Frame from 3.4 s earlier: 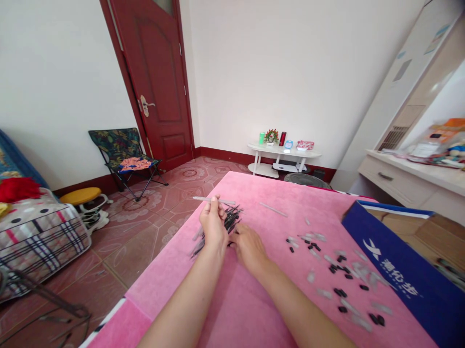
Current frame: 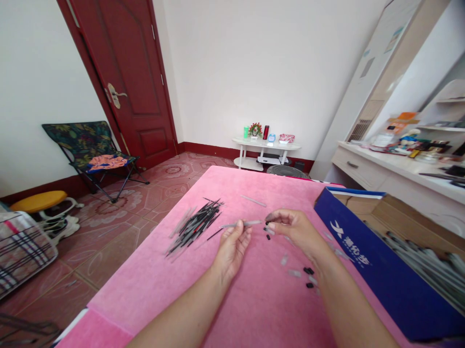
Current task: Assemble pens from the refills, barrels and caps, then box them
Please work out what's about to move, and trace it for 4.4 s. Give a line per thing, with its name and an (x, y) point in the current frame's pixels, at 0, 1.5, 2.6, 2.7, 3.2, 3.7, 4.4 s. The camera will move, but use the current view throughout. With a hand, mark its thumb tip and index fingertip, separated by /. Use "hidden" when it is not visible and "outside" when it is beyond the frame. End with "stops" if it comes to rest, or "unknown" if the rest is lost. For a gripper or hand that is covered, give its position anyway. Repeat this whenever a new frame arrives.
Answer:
right hand: (270, 225)/(267, 221) (264, 217)/(266, 232) (261, 220)/(265, 233) (262, 218)/(264, 233) (263, 228)/(265, 229) (265, 225)/(267, 234) (294, 228)/(287, 222)

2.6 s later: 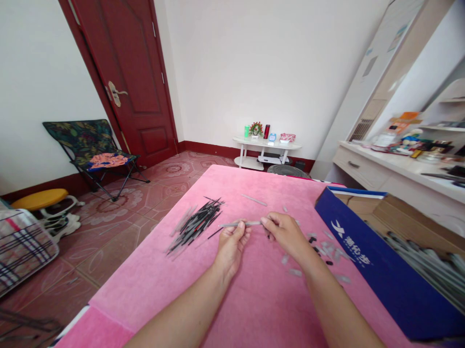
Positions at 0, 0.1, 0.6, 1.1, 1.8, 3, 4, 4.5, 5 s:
translucent grey pen barrel: (242, 224) (242, 224) (242, 224) (242, 225) (242, 224) (236, 221) (259, 228) stops
clear pen cap: hidden hidden hidden hidden hidden (262, 231) (279, 214) (270, 221) (274, 220)
left hand: (244, 224)/(245, 222) (244, 223)/(244, 221) (243, 223)/(242, 221) (247, 224)/(245, 219) (244, 223)/(244, 221) (238, 220)/(237, 220) (257, 231)/(267, 234) (260, 234)/(264, 238) (260, 240)/(264, 246)
right hand: (263, 220)/(266, 232) (263, 217)/(265, 233) (264, 227)/(266, 228) (266, 224)/(268, 233) (295, 227)/(288, 221) (266, 233)/(260, 229) (280, 213)/(282, 212) (271, 219)/(272, 215) (269, 221)/(275, 224)

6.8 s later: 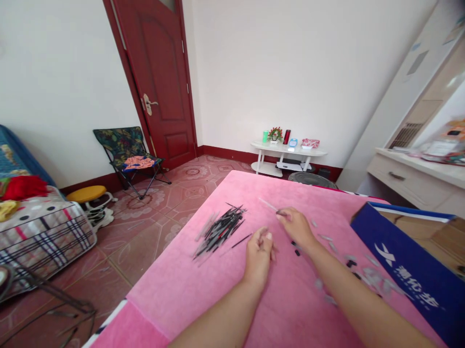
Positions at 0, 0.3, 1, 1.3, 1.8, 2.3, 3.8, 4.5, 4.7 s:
translucent grey pen barrel: (272, 207) (255, 226) (238, 215) (267, 229) (271, 233) (267, 233) (269, 234) (273, 236) (273, 236)
black pen refill: (241, 241) (254, 239) (290, 235) (303, 222) (288, 228) hidden hidden hidden hidden
left hand: (270, 233)/(271, 228) (248, 217)/(255, 221) (238, 210)/(240, 212) (262, 227)/(264, 229) (269, 231)/(270, 229) (264, 232)/(265, 231) (269, 234)/(268, 233) stops
right hand: (279, 216)/(277, 215) (266, 230)/(262, 234) (294, 227)/(293, 221) (322, 221)/(323, 218) (300, 224)/(299, 220) (332, 245)/(328, 243) (302, 234)/(297, 229) (296, 237)/(295, 232) (295, 237)/(294, 232)

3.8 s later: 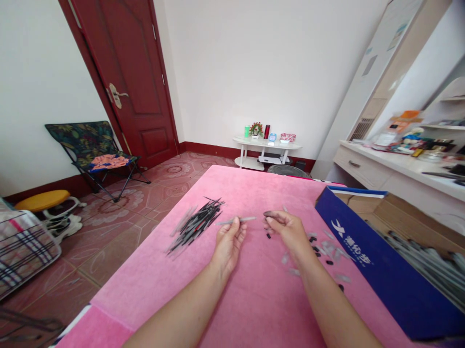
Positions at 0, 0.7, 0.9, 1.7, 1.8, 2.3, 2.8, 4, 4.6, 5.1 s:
translucent grey pen barrel: (238, 220) (240, 221) (240, 221) (242, 222) (241, 222) (240, 223) (241, 223) (241, 224) (247, 222) (260, 230)
small black end cap: (266, 217) (260, 219) (260, 219) (263, 221) (262, 221) (260, 222) (259, 222) (261, 226) (241, 243) (244, 241)
left hand: (239, 221)/(239, 220) (240, 222)/(241, 220) (240, 221)/(241, 221) (244, 223)/(245, 219) (243, 222)/(244, 220) (243, 222)/(244, 220) (243, 223)/(244, 221) (244, 224)/(244, 221) (246, 224)/(252, 218) (260, 234)/(263, 227)
right hand: (268, 218)/(265, 214) (262, 220)/(262, 216) (261, 220)/(262, 217) (266, 214)/(265, 228) (264, 216)/(263, 225) (262, 219)/(263, 228) (262, 219)/(262, 228) (264, 217)/(266, 234) (294, 232)/(292, 227) (284, 215)/(283, 211)

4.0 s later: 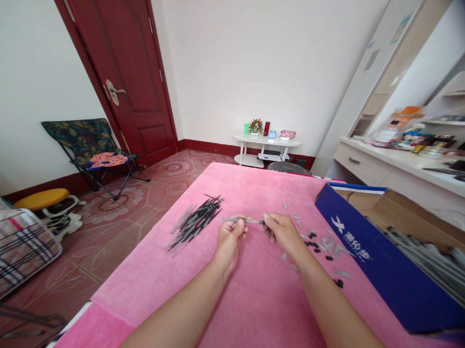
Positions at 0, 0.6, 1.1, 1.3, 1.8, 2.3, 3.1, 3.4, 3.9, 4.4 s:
translucent grey pen barrel: (241, 220) (248, 218) (260, 226) (260, 225) (260, 227) (260, 227) (250, 219) (255, 221) stops
small black end cap: (262, 222) (241, 240) (244, 237) (244, 236) (244, 237) (244, 236) hidden hidden hidden hidden
clear pen cap: hidden hidden (284, 211) (281, 211) (275, 217) (279, 215) (283, 223) hidden hidden hidden
left hand: (244, 221)/(244, 217) (247, 220)/(253, 215) (260, 230)/(264, 223) (260, 231)/(263, 223) (260, 232)/(264, 224) (259, 231)/(263, 225) (249, 222)/(254, 220) (253, 224)/(258, 223) stops
right hand: (265, 214)/(267, 230) (294, 229)/(292, 223) (285, 211)/(284, 207) (282, 211)/(282, 209) (276, 215)/(276, 212) (282, 215)/(281, 212) (291, 241)/(285, 235) (292, 230)/(289, 230) (291, 259)/(283, 257) (288, 224)/(286, 216)

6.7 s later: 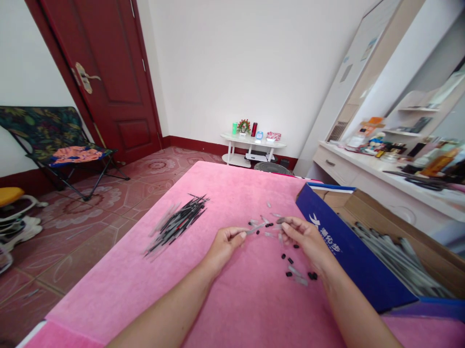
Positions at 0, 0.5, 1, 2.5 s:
translucent grey pen barrel: (253, 230) (254, 236) (254, 237) (295, 226)
clear pen cap: (278, 226) (271, 232) (268, 234) (281, 218)
left hand: (248, 234)/(253, 233) (251, 238)/(257, 237) (251, 240)/(257, 243) (245, 242)/(251, 239)
right hand: (284, 224)/(277, 223) (277, 230)/(274, 229) (273, 232)/(267, 233) (303, 232)/(305, 230)

